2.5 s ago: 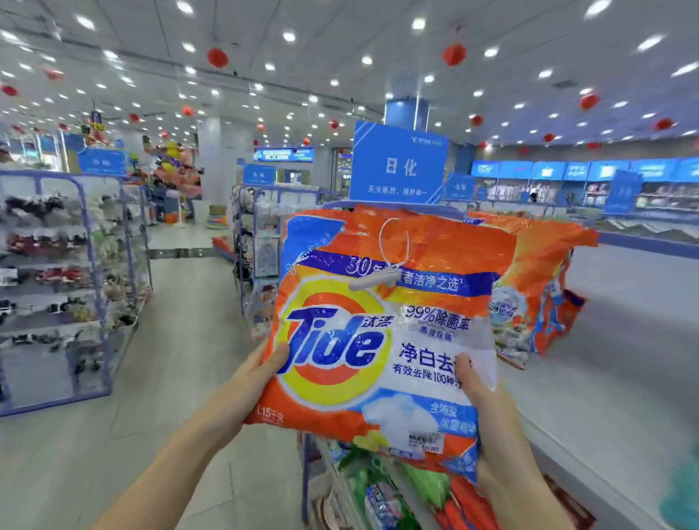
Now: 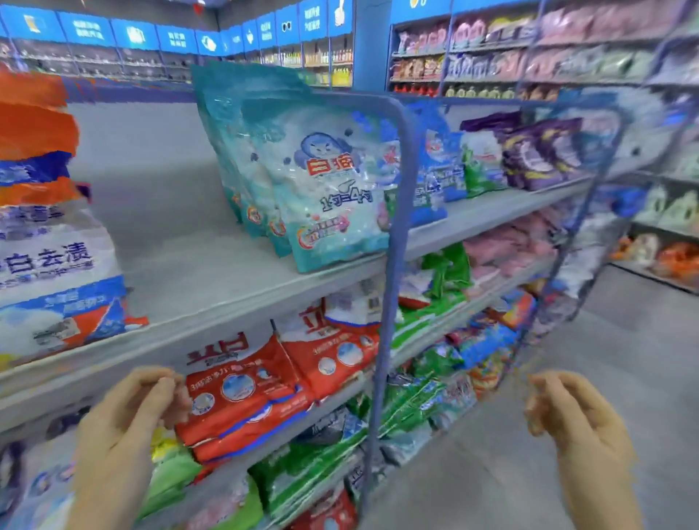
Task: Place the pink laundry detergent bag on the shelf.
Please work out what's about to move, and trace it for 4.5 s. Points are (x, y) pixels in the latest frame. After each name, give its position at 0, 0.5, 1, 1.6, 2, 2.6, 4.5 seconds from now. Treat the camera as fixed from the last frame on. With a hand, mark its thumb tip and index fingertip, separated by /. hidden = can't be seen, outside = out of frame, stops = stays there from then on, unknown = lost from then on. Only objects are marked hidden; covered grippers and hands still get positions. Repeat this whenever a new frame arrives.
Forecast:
pink OMO detergent bag: hidden hidden hidden hidden (539, 220) (539, 220) (561, 226)
right hand: (545, 378)/(523, 379) outside outside outside outside (673, 184)/(666, 192) (616, 184)/(616, 183)

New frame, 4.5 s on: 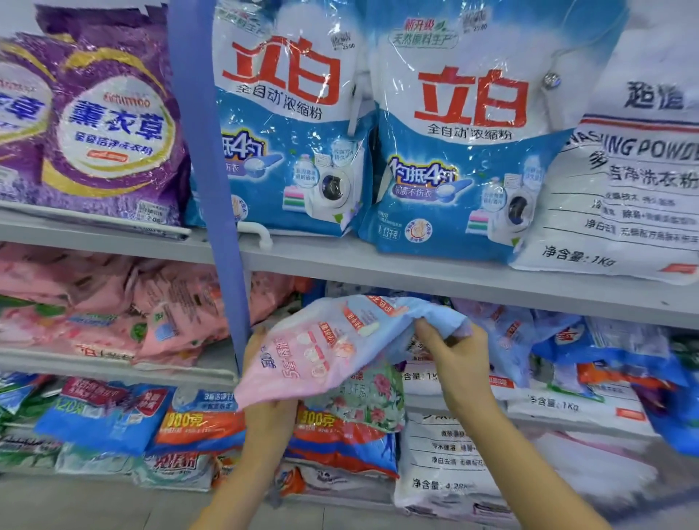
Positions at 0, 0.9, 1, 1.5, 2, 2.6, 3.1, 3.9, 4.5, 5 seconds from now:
pink OMO detergent bag: (349, 344) (358, 307) (359, 305) (379, 239) (369, 228) (201, 251) outside outside outside outside
left hand: (307, 381)/(293, 372) (403, 277)/(373, 215) (396, 279)/(394, 187) (290, 261)/(200, 166) (300, 230)/(272, 256) (8, 323)/(64, 306) unknown
right hand: (410, 320)/(414, 317) (399, 253)/(423, 219) (385, 229)/(432, 238) (394, 63)/(400, 114) (420, 37)/(444, 103) outside/(77, 48) unknown

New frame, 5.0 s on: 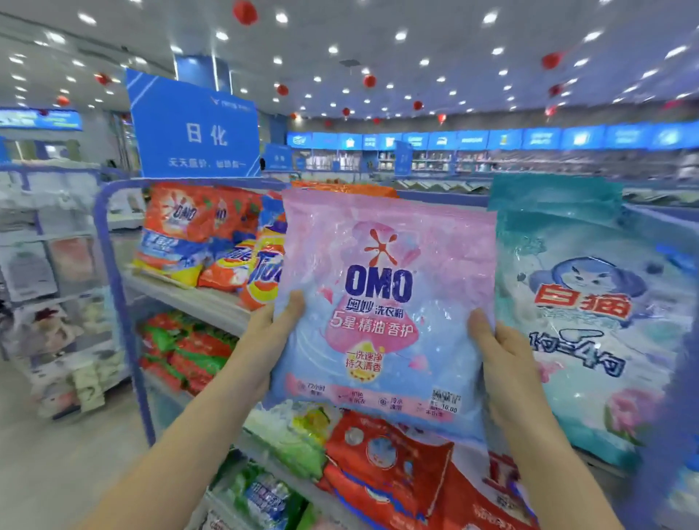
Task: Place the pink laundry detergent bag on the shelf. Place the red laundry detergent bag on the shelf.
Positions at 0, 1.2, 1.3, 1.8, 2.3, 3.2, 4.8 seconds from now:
pink OMO detergent bag: (382, 308) (424, 280) (425, 274) (425, 270) (429, 275) (421, 275) (421, 275)
red and white Liby detergent bag: hidden hidden hidden hidden hidden (477, 460) outside
left hand: (302, 291)/(316, 304) (381, 249)/(382, 248) (382, 246)/(383, 245) (379, 243)/(380, 245) (391, 248)/(383, 239) (341, 325)/(351, 336) (433, 525)/(436, 526)
right hand: (468, 308)/(447, 330) (461, 247)/(460, 258) (464, 239)/(467, 248) (485, 251)/(498, 270) (466, 260)/(485, 268) outside (614, 497)/(616, 500)

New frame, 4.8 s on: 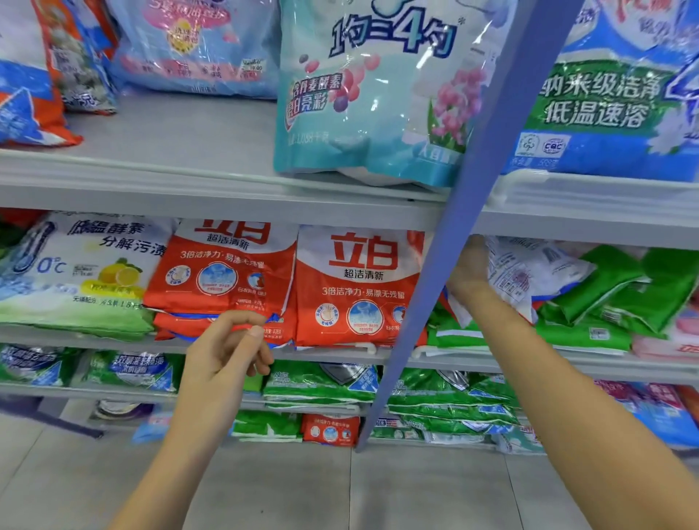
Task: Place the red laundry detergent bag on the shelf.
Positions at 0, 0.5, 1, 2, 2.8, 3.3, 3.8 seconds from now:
red and white Liby detergent bag: (459, 273) (496, 328) (558, 420) (451, 384) (231, 269) (222, 266) (221, 264)
left hand: (266, 327)/(272, 326) (367, 382)/(376, 383) (539, 427)/(516, 389) (409, 459)/(371, 362) (153, 223)/(149, 223) (170, 253)/(169, 233) (199, 276)/(189, 253)

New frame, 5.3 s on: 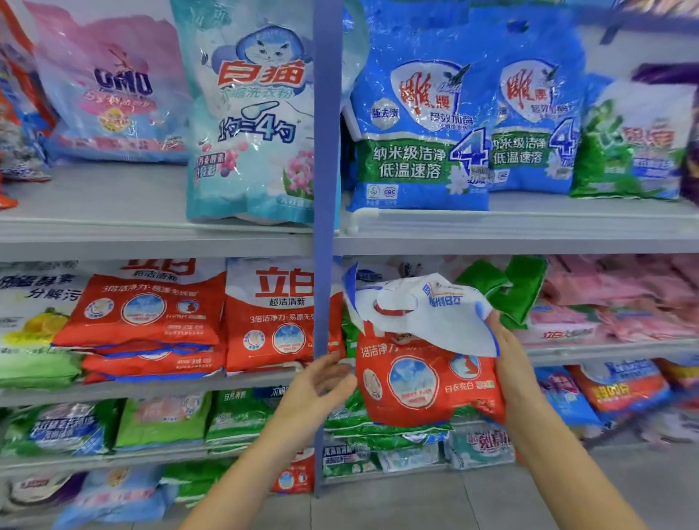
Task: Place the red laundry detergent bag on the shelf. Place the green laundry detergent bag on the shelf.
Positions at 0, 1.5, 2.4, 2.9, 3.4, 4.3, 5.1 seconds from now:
red and white Liby detergent bag: (426, 350) (195, 370) (286, 307) (285, 310) (281, 305) (293, 307) (293, 307)
green and white detergent bag: (481, 279) (481, 279) (481, 279) (481, 279) (481, 279) (468, 284) (482, 350)
left hand: (370, 376)/(350, 355) (151, 396)/(155, 369) (260, 285)/(234, 272) (280, 306)/(257, 286) (283, 318)/(264, 298) (341, 345)/(345, 344) (428, 354)/(452, 368)
right hand: (480, 310)/(453, 321) (385, 331)/(369, 336) (335, 311)/(332, 291) (302, 307)/(334, 280) (385, 333)/(399, 319) (435, 295)/(437, 287) (519, 318)/(511, 331)

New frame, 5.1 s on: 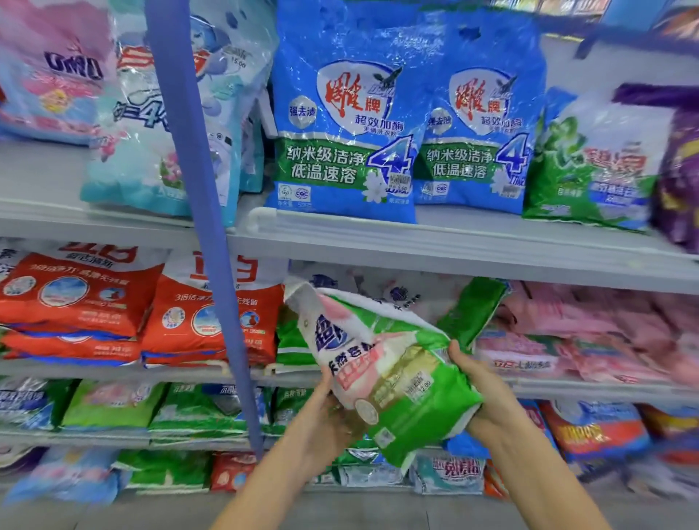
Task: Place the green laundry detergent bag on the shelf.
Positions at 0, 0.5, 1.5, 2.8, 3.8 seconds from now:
green and white detergent bag: (388, 372) (385, 400) (339, 310) (332, 300) (332, 300)
green and white detergent bag: (472, 309) (472, 309) (472, 309) (432, 314) (458, 399)
left hand: (335, 369)/(367, 387) (375, 396)/(358, 372) (329, 305)/(309, 289) (300, 353)/(295, 316) (443, 396)/(423, 355)
right hand: (439, 342)/(421, 355) (413, 368)/(419, 348) (350, 306)/(358, 287) (447, 279)/(464, 296) (506, 387)/(487, 381)

